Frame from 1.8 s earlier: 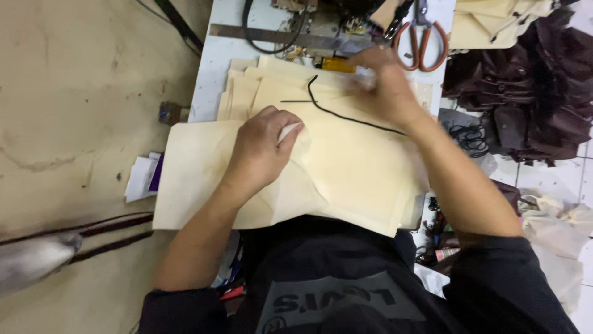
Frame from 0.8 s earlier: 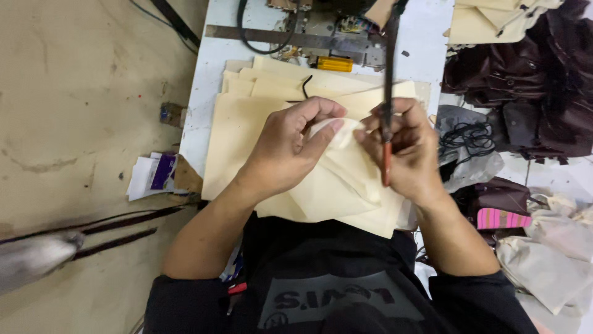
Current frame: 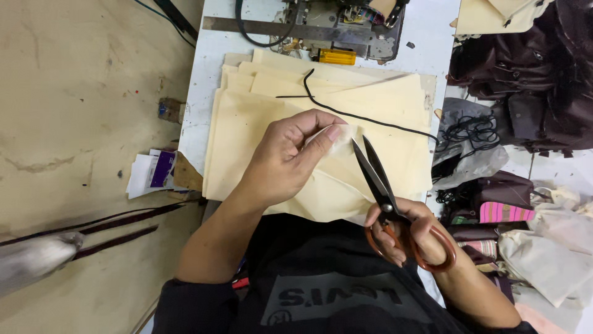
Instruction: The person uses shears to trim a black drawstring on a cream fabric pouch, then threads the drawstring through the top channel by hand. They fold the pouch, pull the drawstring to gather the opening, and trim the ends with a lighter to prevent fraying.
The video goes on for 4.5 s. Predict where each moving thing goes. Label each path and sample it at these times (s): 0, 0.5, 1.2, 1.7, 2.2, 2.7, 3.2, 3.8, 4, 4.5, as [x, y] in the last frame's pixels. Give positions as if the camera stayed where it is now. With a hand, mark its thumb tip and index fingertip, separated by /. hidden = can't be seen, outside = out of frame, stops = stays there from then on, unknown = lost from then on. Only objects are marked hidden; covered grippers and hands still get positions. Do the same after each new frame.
red-handled shears: [390, 210] [379, 211] [369, 211] [379, 211] [388, 211] [406, 215] [422, 215] [424, 211] [433, 208] [429, 192]
cream fabric pouch: [310, 167] [313, 168] [325, 161] [326, 167] [327, 176] [284, 197] [274, 193] [281, 132] [282, 125] [311, 127]
left hand: [336, 127]/[348, 126] [344, 136]/[347, 131] [346, 136]/[355, 134] [347, 138]/[354, 139] [349, 145]/[356, 145] [345, 168]/[348, 170] [345, 179]/[307, 183] [345, 192]/[315, 195] [347, 186]/[312, 179] [345, 148]/[350, 155]
right hand: [428, 222]/[363, 222] [409, 226]/[353, 219] [404, 232]/[346, 217] [416, 228]/[356, 217] [421, 227]/[364, 216] [447, 231]/[386, 227] [451, 232]/[410, 227] [443, 225]/[414, 227] [458, 240]/[422, 208] [415, 217]/[423, 172]

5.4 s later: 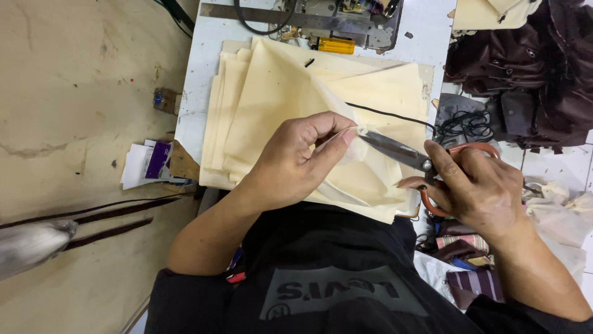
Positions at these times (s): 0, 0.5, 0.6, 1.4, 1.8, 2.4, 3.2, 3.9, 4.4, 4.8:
red-handled shears: [427, 166] [444, 166] [419, 157] [408, 139] [396, 143] [452, 147] [490, 113] [398, 198] [383, 194] [380, 197]
cream fabric pouch: [310, 111] [326, 110] [327, 108] [334, 106] [328, 110] [349, 124] [362, 118] [340, 99] stops
left hand: [352, 135]/[356, 144] [351, 132]/[358, 136] [351, 130]/[362, 131] [358, 135]/[365, 135] [355, 137]/[365, 135] [351, 131]/[360, 131] [349, 114]/[355, 107] [366, 124]/[369, 118] [367, 124]/[369, 123] [365, 123]/[368, 116]
right hand: [404, 184]/[429, 143] [411, 189]/[437, 147] [385, 156]/[403, 146] [394, 138]/[410, 122] [383, 142]/[391, 130] [409, 154]/[447, 135] [444, 116]/[501, 101] [434, 207]/[374, 216] [408, 207]/[359, 203] [418, 197]/[358, 213]

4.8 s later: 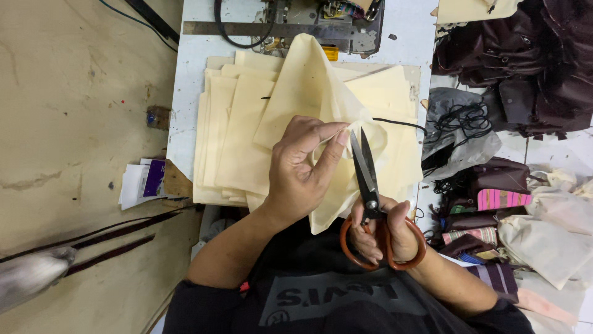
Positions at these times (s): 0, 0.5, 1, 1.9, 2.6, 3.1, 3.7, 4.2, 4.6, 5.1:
red-handled shears: [372, 204] [369, 201] [377, 204] [384, 204] [414, 197] [432, 191] [442, 190] [445, 197] [427, 176] [425, 170]
cream fabric pouch: [318, 111] [318, 112] [319, 114] [317, 117] [316, 136] [312, 175] [295, 182] [304, 169] [314, 156] [317, 159]
left hand: [345, 136]/[348, 128] [343, 138]/[348, 134] [342, 140]/[348, 138] [345, 146]/[351, 140] [346, 156]/[352, 154] [347, 169]/[335, 176] [353, 168]/[311, 169] [340, 141]/[326, 158] [338, 142]/[340, 156] [343, 146]/[345, 161]
right hand: [409, 203]/[351, 221] [403, 206]/[348, 218] [413, 208]/[358, 223] [408, 215]/[366, 216] [441, 213]/[397, 214] [444, 211]/[418, 208] [452, 211]/[427, 211] [434, 218]/[418, 183] [403, 200]/[421, 162] [405, 184]/[425, 151]

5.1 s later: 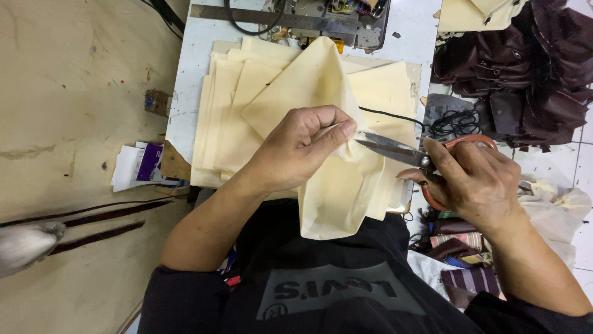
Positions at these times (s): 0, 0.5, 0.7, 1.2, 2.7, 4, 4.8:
red-handled shears: [425, 161] [424, 159] [431, 153] [437, 32] [393, 148] stops
cream fabric pouch: [324, 139] [325, 140] [329, 138] [286, 153] [301, 133] [309, 137] [312, 136]
left hand: [351, 126]/[351, 143] [352, 126]/[354, 142] [348, 125]/[352, 140] [268, 121]/[270, 118] [319, 118]/[314, 104] [322, 120]/[315, 108] [325, 121]/[315, 111]
right hand: [404, 174]/[426, 142] [410, 168]/[429, 137] [406, 169]/[427, 136] [426, 49]/[438, 34] [393, 155]/[400, 129] [399, 161]/[401, 134] [386, 167]/[402, 136]

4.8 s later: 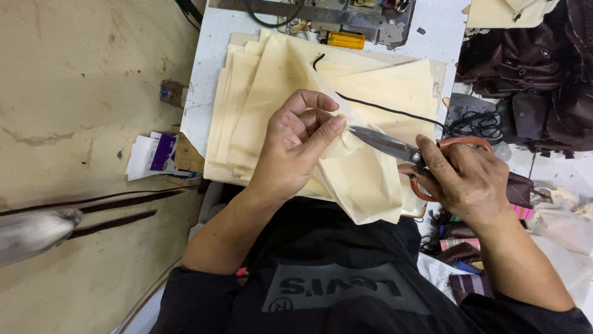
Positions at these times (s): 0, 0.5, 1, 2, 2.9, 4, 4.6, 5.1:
red-handled shears: [416, 156] [480, 51] outside [434, 27] stops
cream fabric pouch: [329, 137] [335, 137] [243, 176] [266, 87] [297, 95] [333, 108] [336, 109] [338, 111]
black drawstring cord: [382, 108] [382, 108] [382, 108] [361, 158] [410, 169] [385, 173] [382, 161] [381, 167]
thin metal threading needle: hidden hidden [301, 80] [342, 125] [367, 142] hidden hidden hidden
left hand: [343, 122]/[333, 111] [320, 120]/[315, 109] [198, 148]/[183, 138] [324, 105]/[331, 92] [335, 146]/[367, 121] [353, 152]/[348, 154] [342, 143]/[336, 146] [351, 150]/[347, 152]
right hand: [402, 170]/[422, 139] [462, 68]/[480, 53] [425, 3]/[441, 7] [366, 136]/[364, 135] [374, 144]/[368, 139] [387, 157]/[371, 154] [391, 163]/[378, 148] [360, 162]/[366, 154]

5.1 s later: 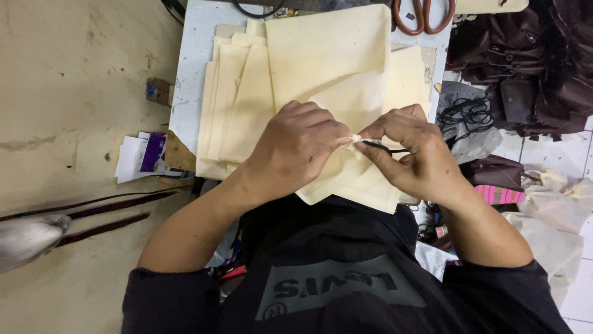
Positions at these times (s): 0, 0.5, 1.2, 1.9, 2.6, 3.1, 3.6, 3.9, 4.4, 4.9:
cream fabric pouch: [331, 97] [336, 97] [345, 95] [346, 94] [364, 92] [351, 80] [355, 81] [365, 87] [390, 77] [388, 77]
black drawstring cord: [380, 147] [385, 141] [471, 110] [466, 115] [474, 114] [488, 103] [458, 115] [467, 106] [519, 109] [512, 113]
left hand: [346, 137]/[342, 140] [334, 131]/[334, 130] [324, 136]/[329, 130] [343, 133]/[348, 129] [334, 134]/[338, 133] [337, 136]/[343, 137] [311, 124]/[319, 122] [337, 135]/[339, 133] [303, 122]/[321, 120] [311, 131]/[319, 130]
right hand: [355, 150]/[361, 141] [389, 141]/[388, 136] [381, 135]/[384, 134] [365, 145]/[373, 138] [362, 144]/[360, 140] [360, 146]/[360, 138] [371, 133]/[369, 131] [351, 139]/[349, 136] [373, 140]/[370, 135] [345, 148]/[334, 144]

